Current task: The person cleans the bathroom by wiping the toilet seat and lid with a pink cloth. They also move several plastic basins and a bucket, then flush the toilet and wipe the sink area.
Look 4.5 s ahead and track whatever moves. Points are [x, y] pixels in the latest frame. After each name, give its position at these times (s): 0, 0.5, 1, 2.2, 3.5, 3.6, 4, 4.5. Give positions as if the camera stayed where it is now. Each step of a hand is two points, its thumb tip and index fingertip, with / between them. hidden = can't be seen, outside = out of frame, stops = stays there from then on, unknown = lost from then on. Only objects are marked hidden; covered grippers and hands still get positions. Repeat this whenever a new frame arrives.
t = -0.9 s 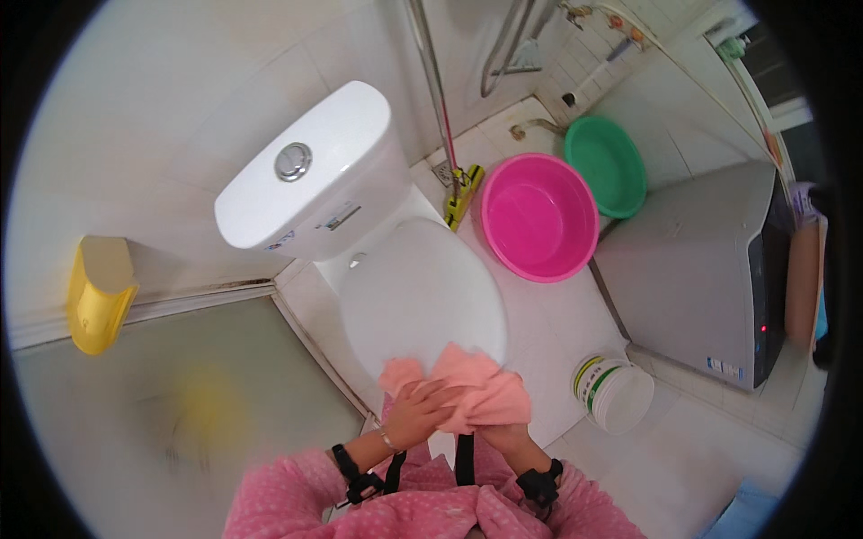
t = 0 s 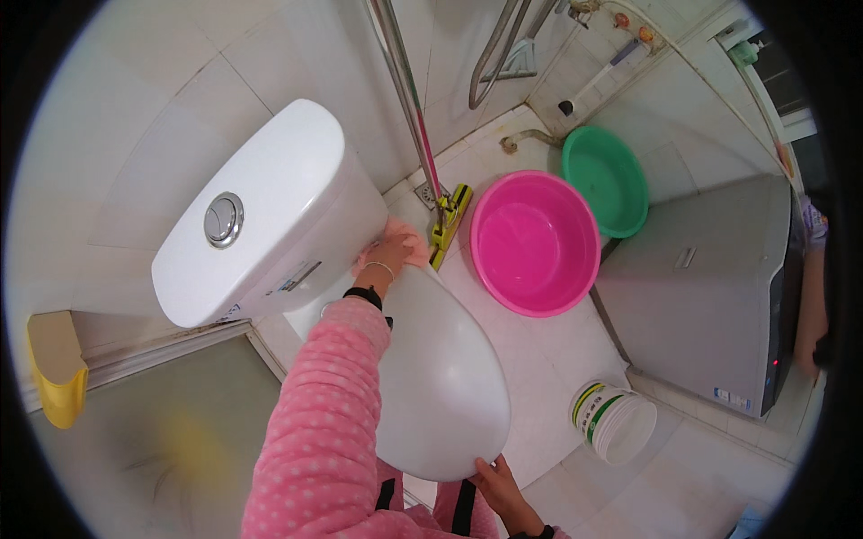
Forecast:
pink cloth: [401, 244] [286, 357] [301, 320] [275, 313] [246, 401] [242, 383] [222, 348] [276, 393]
white toilet lid: [429, 375] [407, 373] [410, 373] [411, 374] [301, 295] [293, 287] [300, 298] [321, 315]
white toilet seat: hidden hidden hidden hidden [346, 285] [346, 292] [398, 369] [413, 357]
left hand: [401, 258]/[413, 245] [285, 369]/[284, 354] [307, 346]/[315, 326] [257, 340]/[268, 319] [239, 406]/[230, 378] [232, 384]/[225, 356] [213, 343]/[209, 313] [253, 396]/[243, 361]
right hand: [479, 460]/[481, 445] [482, 456]/[483, 441] [483, 456]/[484, 441] [473, 454]/[471, 438] [280, 321]/[281, 323] [294, 338]/[292, 336] [455, 454]/[440, 443] [440, 451]/[434, 429]

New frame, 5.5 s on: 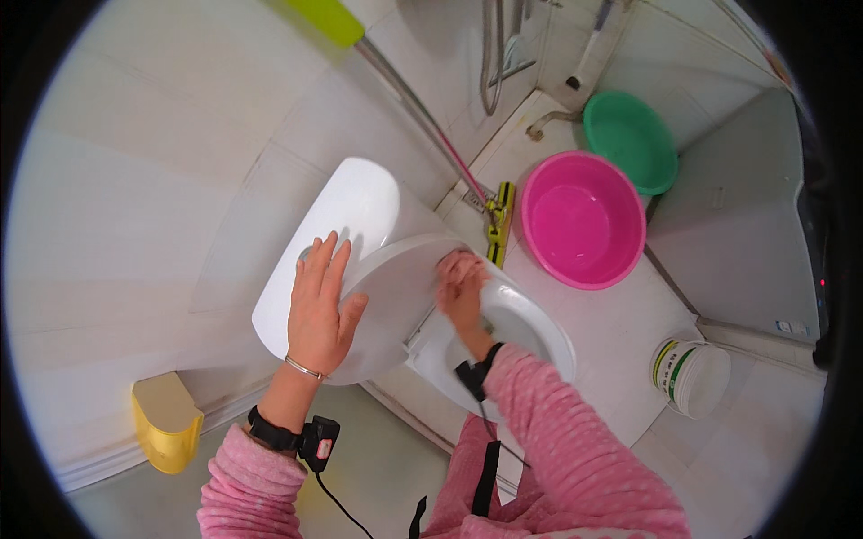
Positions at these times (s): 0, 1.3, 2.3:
pink cloth: [460, 272] [481, 281] [410, 377]
right hand: [443, 281]/[445, 270] [481, 282]/[484, 273] [400, 375]/[403, 362]

